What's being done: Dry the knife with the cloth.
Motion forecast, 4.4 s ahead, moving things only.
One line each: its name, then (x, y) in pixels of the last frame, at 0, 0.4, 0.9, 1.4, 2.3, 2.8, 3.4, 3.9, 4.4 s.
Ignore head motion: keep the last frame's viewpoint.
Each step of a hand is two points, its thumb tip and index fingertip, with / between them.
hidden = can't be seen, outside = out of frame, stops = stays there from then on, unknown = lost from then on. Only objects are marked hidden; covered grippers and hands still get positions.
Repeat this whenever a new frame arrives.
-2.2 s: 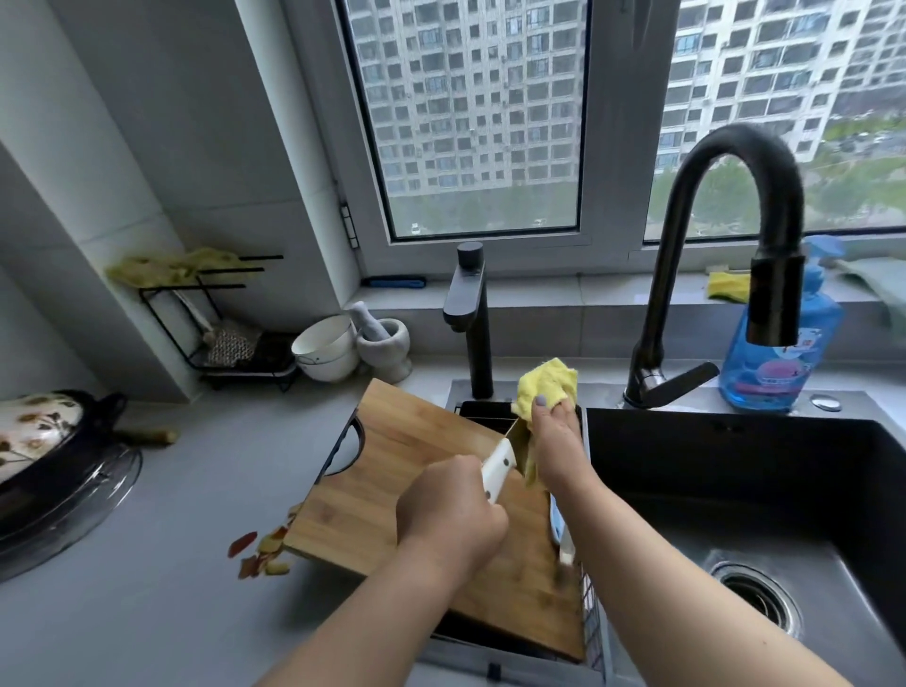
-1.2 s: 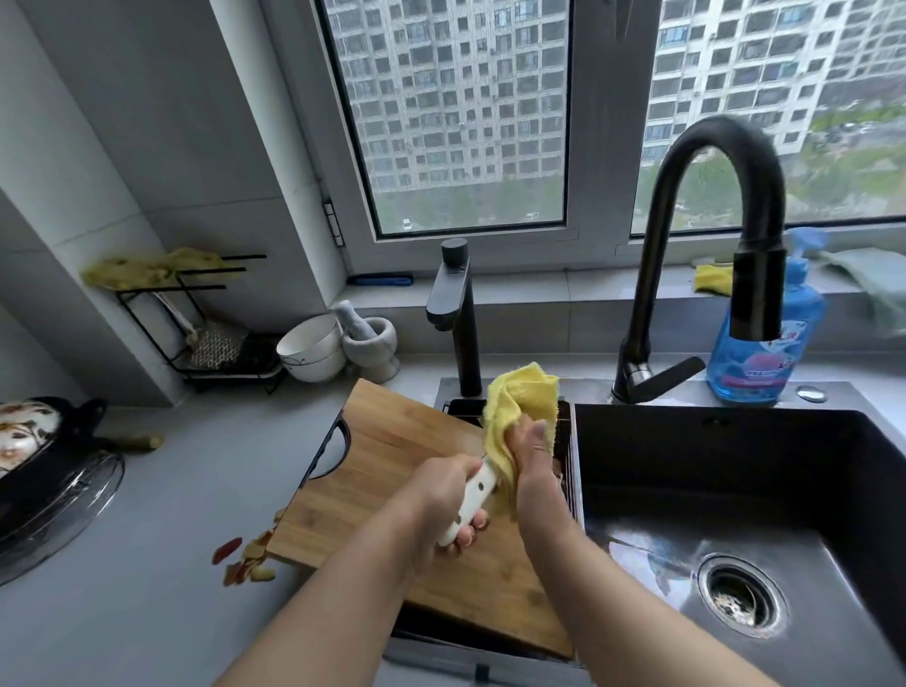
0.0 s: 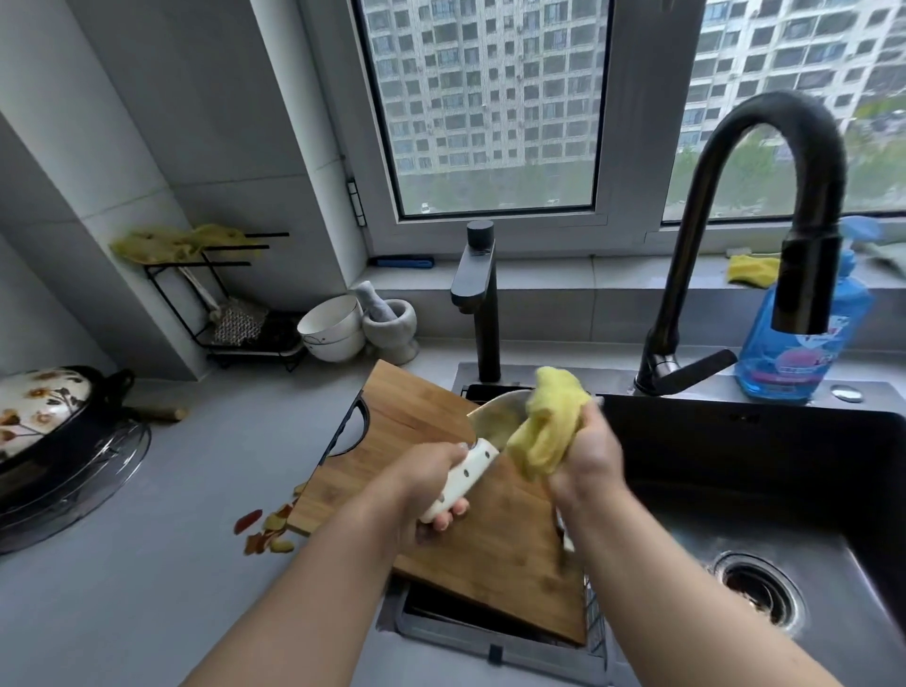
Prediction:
large white-handled knife: (486, 446) (501, 456) (458, 437) (460, 415) (278, 456) outside outside outside outside
yellow cloth: (548, 421) (548, 399) (548, 423) (488, 446) (398, 471) (407, 456) stops
left hand: (463, 449)/(481, 477) (475, 464)/(496, 505) (431, 438)/(456, 502) (436, 449)/(473, 511) (274, 463)/(341, 511) (82, 473)/(140, 456) outside outside outside
right hand: (585, 396)/(543, 396) (546, 385)/(558, 384) (555, 399)/(534, 395) (482, 451)/(470, 456) (377, 403)/(388, 416) (153, 422)/(142, 470) outside outside outside

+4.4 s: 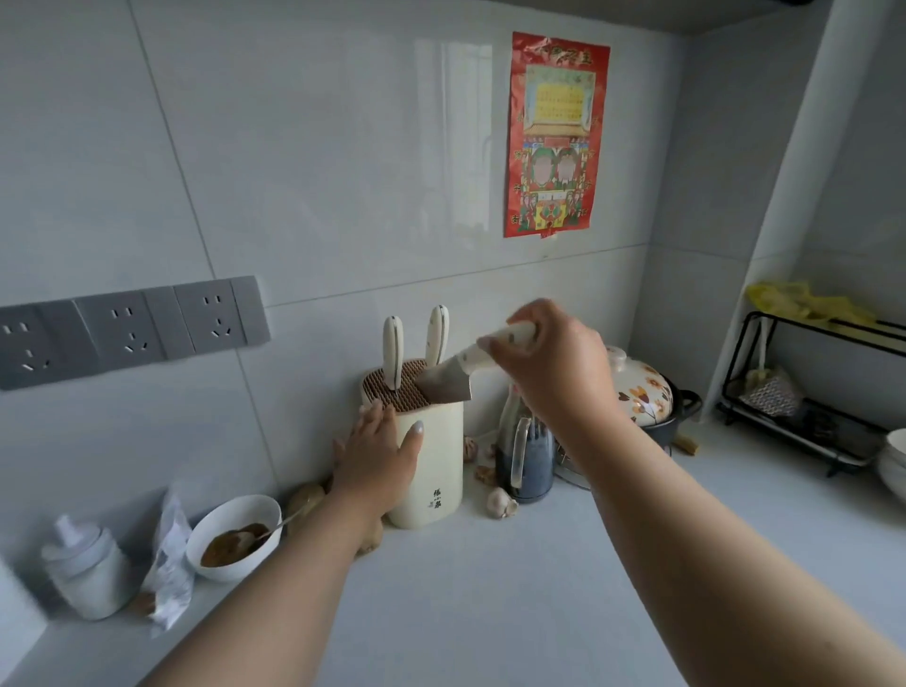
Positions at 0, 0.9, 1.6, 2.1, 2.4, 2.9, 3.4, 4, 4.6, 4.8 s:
large white-handled knife: (467, 363) (423, 355) stops
left hand: (413, 419)/(387, 399) (427, 459)/(391, 408) (627, 469)/(599, 486) outside outside outside outside outside outside outside
right hand: (483, 330)/(507, 323) (420, 353)/(439, 348) (656, 420)/(665, 463) outside outside outside unknown

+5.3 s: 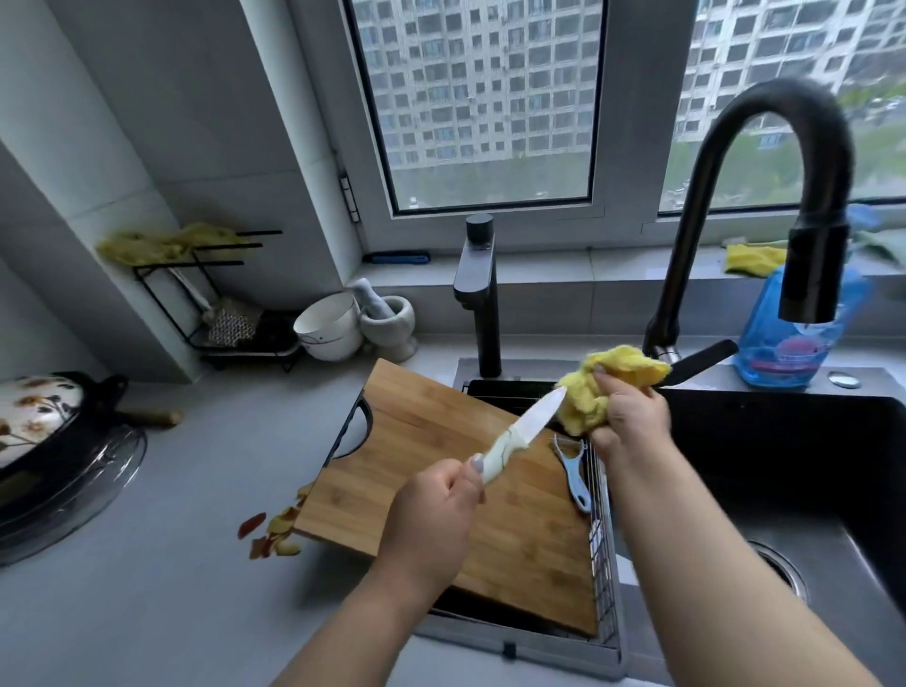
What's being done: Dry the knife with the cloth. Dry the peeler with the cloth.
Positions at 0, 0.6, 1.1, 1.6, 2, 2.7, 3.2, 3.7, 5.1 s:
small white paring knife: (512, 439) (467, 464) (401, 476) (255, 453) (69, 497) outside outside outside outside
yellow cloth: (606, 385) (500, 421) (443, 454) (408, 470) (359, 486) hidden hidden hidden hidden
left hand: (476, 449)/(484, 496) (447, 436)/(473, 485) (371, 459)/(404, 498) (275, 459)/(323, 473) (153, 486)/(176, 478) outside outside outside outside
right hand: (580, 370)/(598, 372) (459, 420)/(503, 415) (414, 446)/(456, 440) (397, 448)/(424, 443) (176, 463)/(218, 468) outside outside outside outside

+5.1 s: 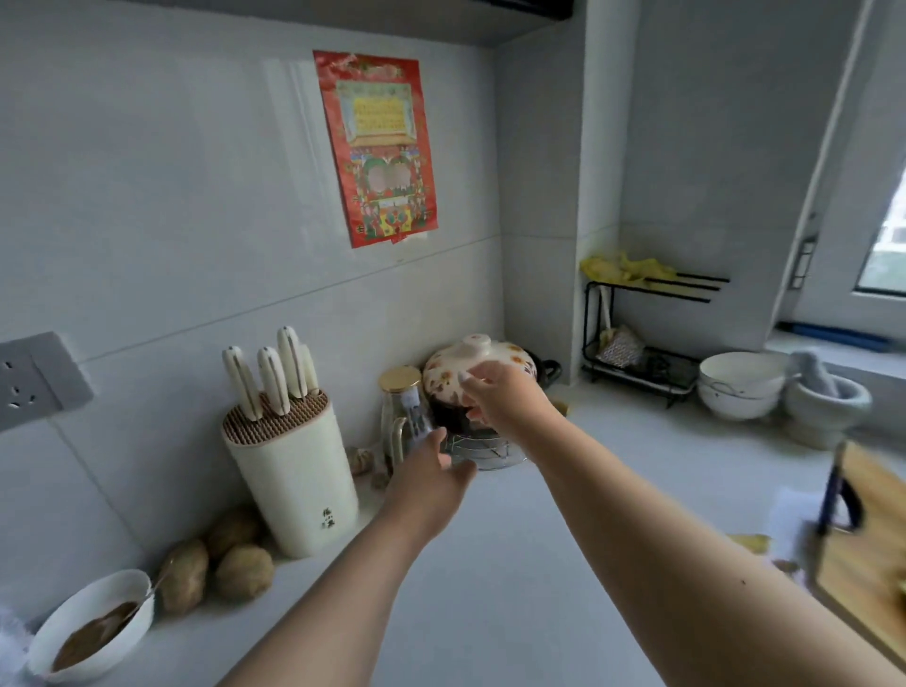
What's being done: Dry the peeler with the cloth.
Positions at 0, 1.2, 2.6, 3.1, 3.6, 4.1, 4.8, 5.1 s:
left hand: (470, 456)/(445, 421) outside outside outside outside outside outside outside
right hand: (458, 371)/(457, 387) outside outside outside outside outside outside outside

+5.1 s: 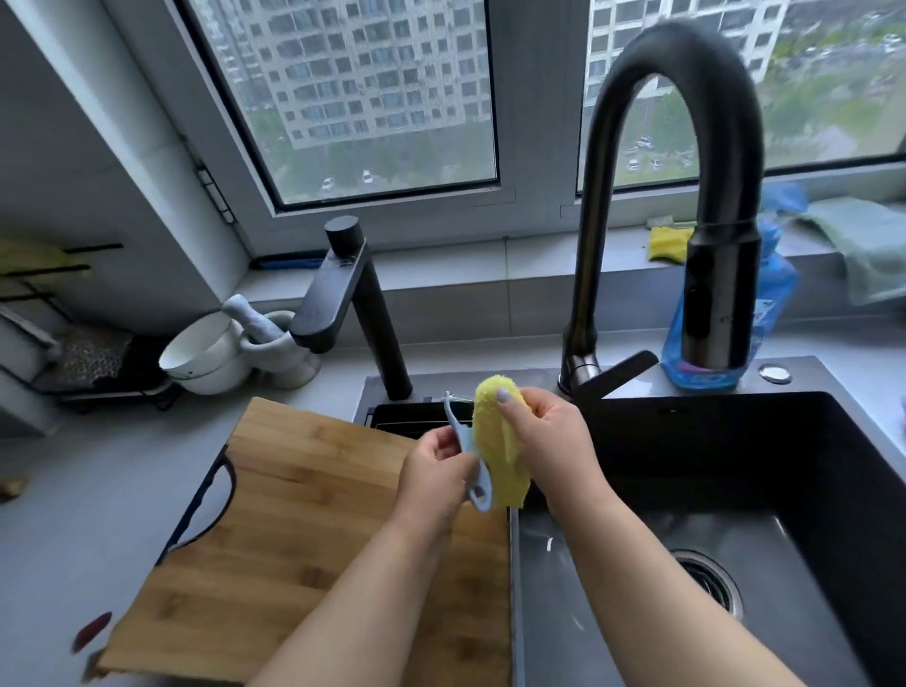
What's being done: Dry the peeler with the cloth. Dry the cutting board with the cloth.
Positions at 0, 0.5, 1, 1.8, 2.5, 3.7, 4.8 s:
light blue peeler: (469, 450) (396, 447) (379, 477) (282, 496) (228, 481) (67, 313) outside
yellow cloth: (500, 436) (422, 447) (365, 532) (238, 517) (196, 513) hidden (97, 522)
left hand: (474, 466)/(476, 434) (399, 442)/(446, 432) (363, 448)/(388, 450) (275, 470)/(300, 467) (216, 495)/(223, 484) (98, 343)/(87, 340) (159, 410)/(163, 430)
right hand: (497, 388)/(489, 411) (413, 448)/(411, 457) (438, 449)/(429, 469) (289, 486)/(304, 452) (334, 406)/(297, 426) (75, 314)/(63, 354) (196, 337)/(163, 382)

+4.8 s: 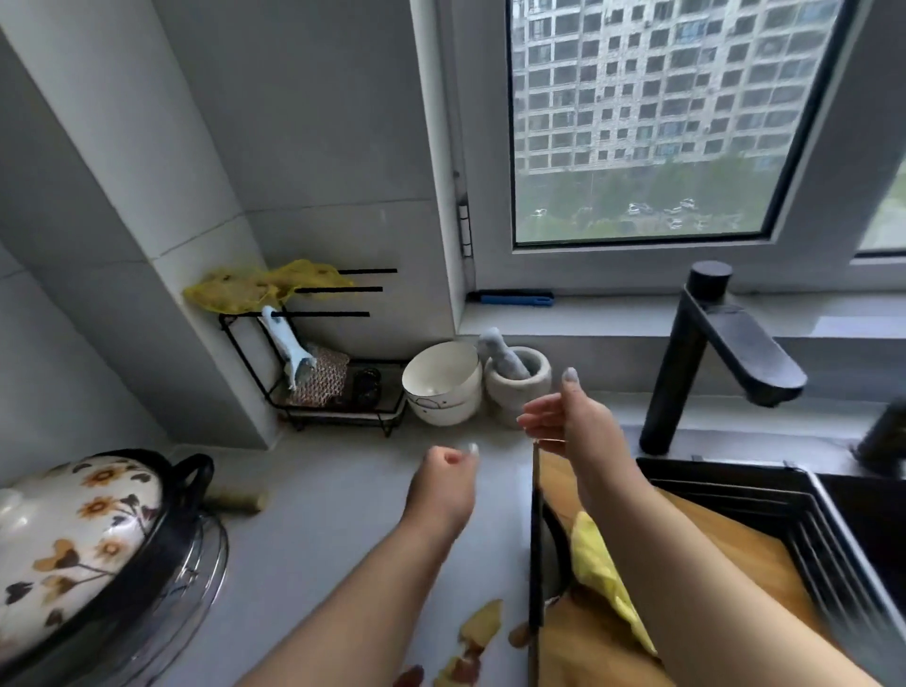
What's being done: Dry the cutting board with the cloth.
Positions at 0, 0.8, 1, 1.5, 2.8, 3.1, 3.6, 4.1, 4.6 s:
yellow cloth: (606, 574) (606, 574) (606, 574) (606, 574) (686, 612) outside (870, 569) (653, 532) outside
wooden cutting board: (665, 581) (722, 675) (704, 643) outside outside stops
left hand: (471, 442)/(468, 463) (499, 517)/(521, 566) (472, 509)/(502, 558) (548, 567)/(540, 609) (604, 650)/(582, 597) (605, 637)/(568, 584) (633, 656)/(557, 581) (634, 659)/(558, 582) (615, 634)/(556, 580)
right hand: (565, 372)/(523, 416) outside/(852, 565) outside/(887, 581) outside (642, 592)/(627, 563) outside/(887, 496) (733, 546)/(781, 508) (588, 561)/(573, 511) (843, 582)/(848, 521)

